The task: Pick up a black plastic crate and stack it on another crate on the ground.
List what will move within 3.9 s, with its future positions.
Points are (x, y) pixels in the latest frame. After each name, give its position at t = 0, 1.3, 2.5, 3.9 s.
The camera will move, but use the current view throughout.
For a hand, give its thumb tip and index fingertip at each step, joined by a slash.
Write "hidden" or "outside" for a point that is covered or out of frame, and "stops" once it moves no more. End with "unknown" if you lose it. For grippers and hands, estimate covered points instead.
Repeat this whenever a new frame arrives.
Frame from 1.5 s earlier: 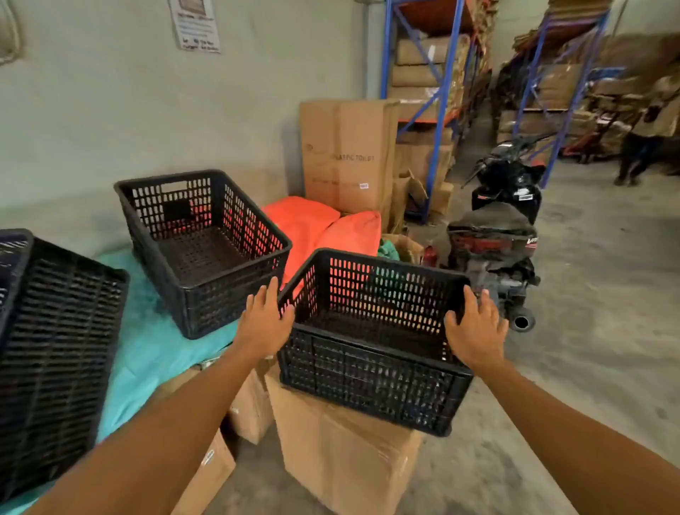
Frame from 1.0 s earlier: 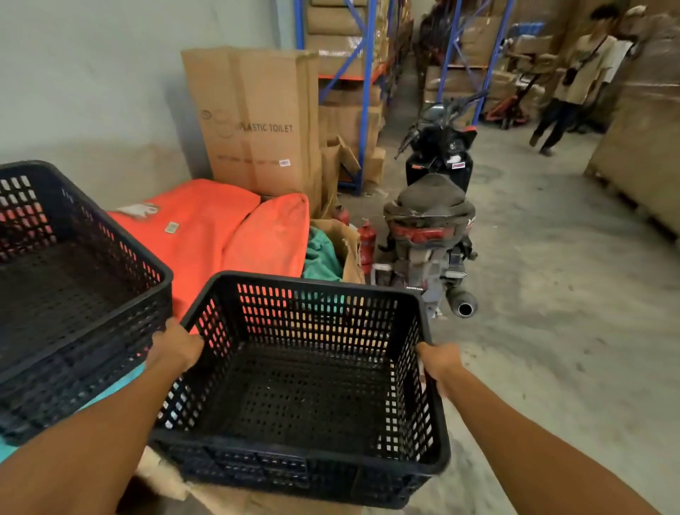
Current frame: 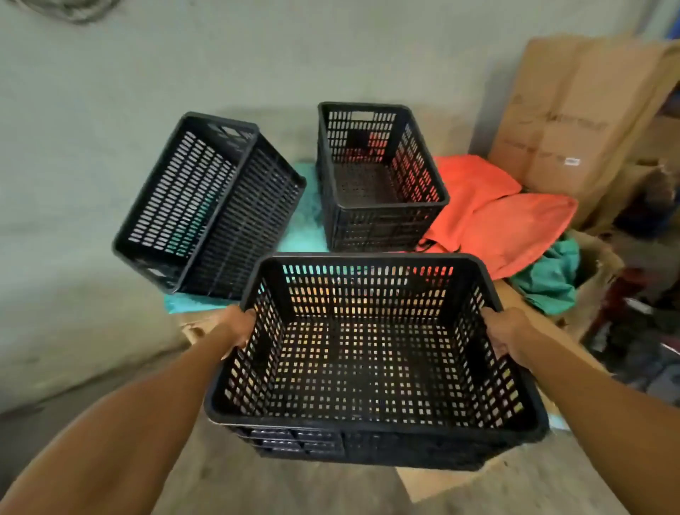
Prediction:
black plastic crate: (374, 356) (247, 465) (210, 417) (210, 417)
black plastic crate: (210, 207) (210, 207) (210, 207) (197, 216)
left hand: (251, 314)/(244, 325) (168, 500)/(170, 504) (121, 325)/(119, 324) (71, 261)/(84, 270)
right hand: (484, 309)/(487, 327) (306, 417)/(308, 423) (258, 273)/(262, 276) (231, 145)/(239, 153)

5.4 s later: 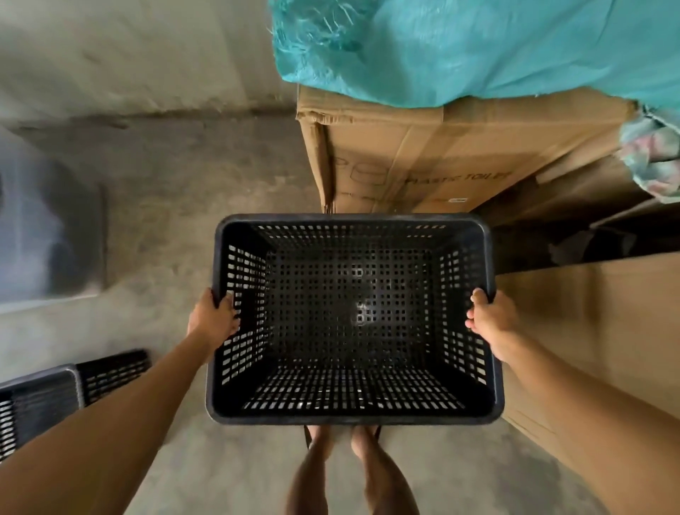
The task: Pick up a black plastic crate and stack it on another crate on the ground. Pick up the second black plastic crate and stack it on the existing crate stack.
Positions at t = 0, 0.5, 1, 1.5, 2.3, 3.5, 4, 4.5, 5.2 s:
left hand: (227, 297)/(228, 302) (221, 297)/(219, 304) (220, 300)/(217, 307) (230, 239)/(190, 206) (225, 296)/(183, 265) (305, 288)/(293, 229) outside unknown
right hand: (477, 290)/(472, 298) (466, 291)/(467, 299) (467, 290)/(472, 301) (473, 196)/(506, 170) (483, 246)/(526, 216) (539, 294)/(564, 263) outside outside outside

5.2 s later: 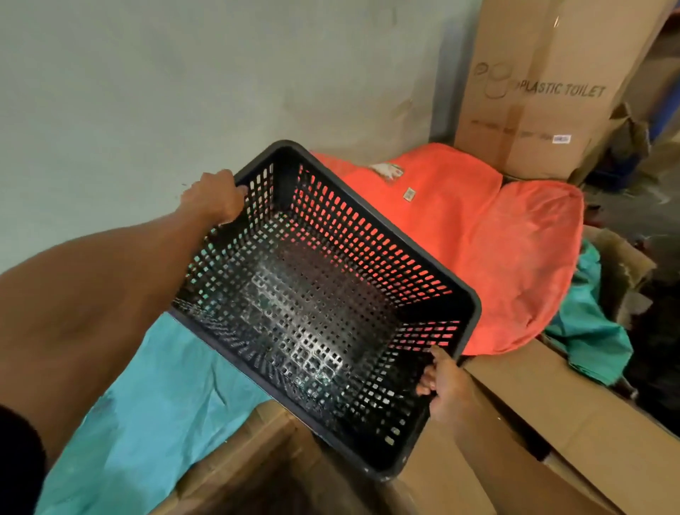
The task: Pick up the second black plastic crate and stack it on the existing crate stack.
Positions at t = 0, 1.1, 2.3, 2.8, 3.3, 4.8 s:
black plastic crate: (319, 308) outside outside outside outside outside
left hand: (243, 184)/(224, 185) outside outside outside outside outside
right hand: (428, 352)/(427, 356) (256, 493)/outside outside outside outside outside

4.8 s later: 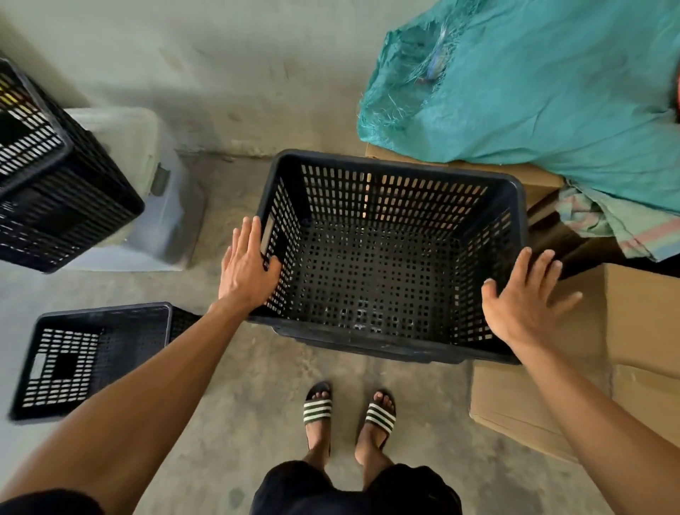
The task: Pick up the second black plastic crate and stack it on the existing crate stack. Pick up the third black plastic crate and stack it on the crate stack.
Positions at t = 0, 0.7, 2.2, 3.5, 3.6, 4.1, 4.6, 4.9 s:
black plastic crate: (101, 356) (101, 356) (101, 356) outside outside outside outside outside
left hand: (274, 259)/(253, 219) (127, 354)/(99, 330) (8, 380)/(4, 368) outside outside outside outside outside
right hand: (487, 280)/(526, 252) (212, 292)/(218, 247) (140, 352)/(165, 337) (95, 362)/(99, 370) (82, 373)/(81, 387) outside outside unknown

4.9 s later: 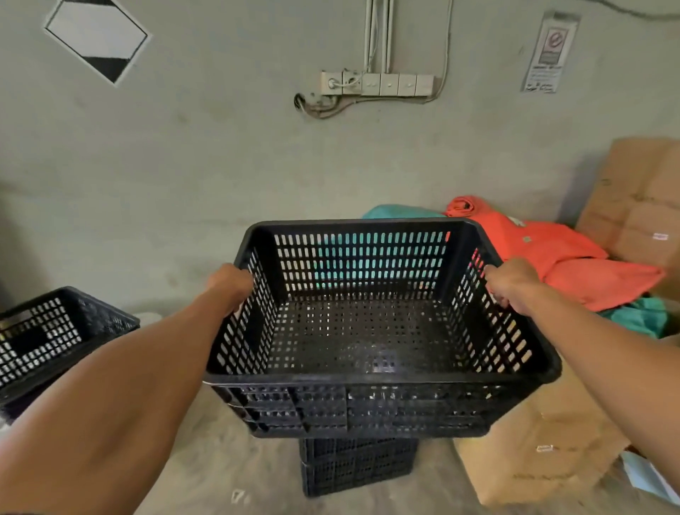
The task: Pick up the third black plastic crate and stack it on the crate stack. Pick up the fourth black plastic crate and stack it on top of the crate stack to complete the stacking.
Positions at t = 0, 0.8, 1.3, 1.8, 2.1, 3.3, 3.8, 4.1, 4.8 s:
black plastic crate: (377, 329) (390, 268) (382, 273) (376, 277) stops
left hand: (243, 274)/(240, 288) (303, 243)/(311, 245) (298, 247)/(300, 249) (291, 249)/(290, 255) (290, 248)/(295, 255) (317, 253)/(294, 235) (320, 209)/(304, 191) (315, 238)/(292, 222) (295, 237)/(278, 224)
right hand: (489, 267)/(488, 284) (456, 235)/(456, 239) (449, 239)/(442, 237) (442, 241)/(433, 241) (440, 241)/(431, 240) (420, 243)/(430, 228) (408, 194)/(420, 178) (410, 233)/(423, 218) (367, 228)/(369, 215)

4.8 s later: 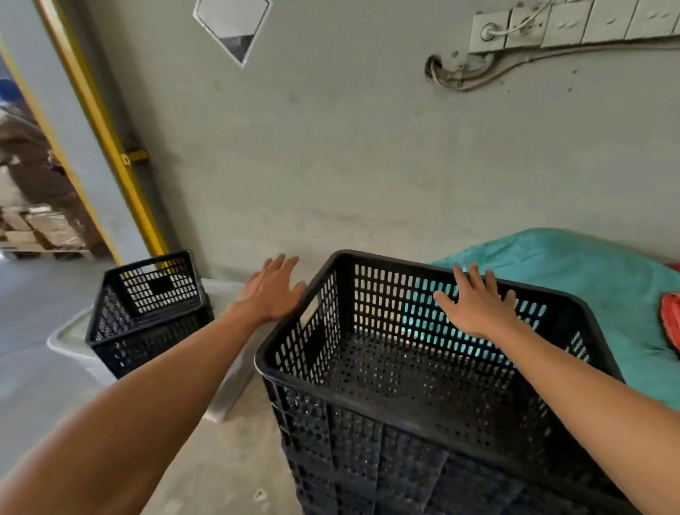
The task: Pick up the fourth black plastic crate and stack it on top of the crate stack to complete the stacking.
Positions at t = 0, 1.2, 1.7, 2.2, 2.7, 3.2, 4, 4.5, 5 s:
black plastic crate: (152, 313) (152, 313) (152, 313) (147, 309) (151, 309) (139, 312) (114, 333) (12, 327) outside
left hand: (304, 280)/(294, 254) (8, 341)/(10, 331) (72, 297)/(77, 295) (127, 267)/(133, 258) (150, 263)/(153, 268) (132, 263)/(132, 271) (98, 268)/(99, 278) (36, 225)/(53, 235) (34, 176)/(63, 188)
right hand: (434, 290)/(455, 264) (122, 328)/(149, 326) (153, 310)/(165, 329) (166, 328)/(173, 340) (169, 327)/(157, 333) (167, 331)/(156, 339) (149, 339)/(140, 348) outside outside

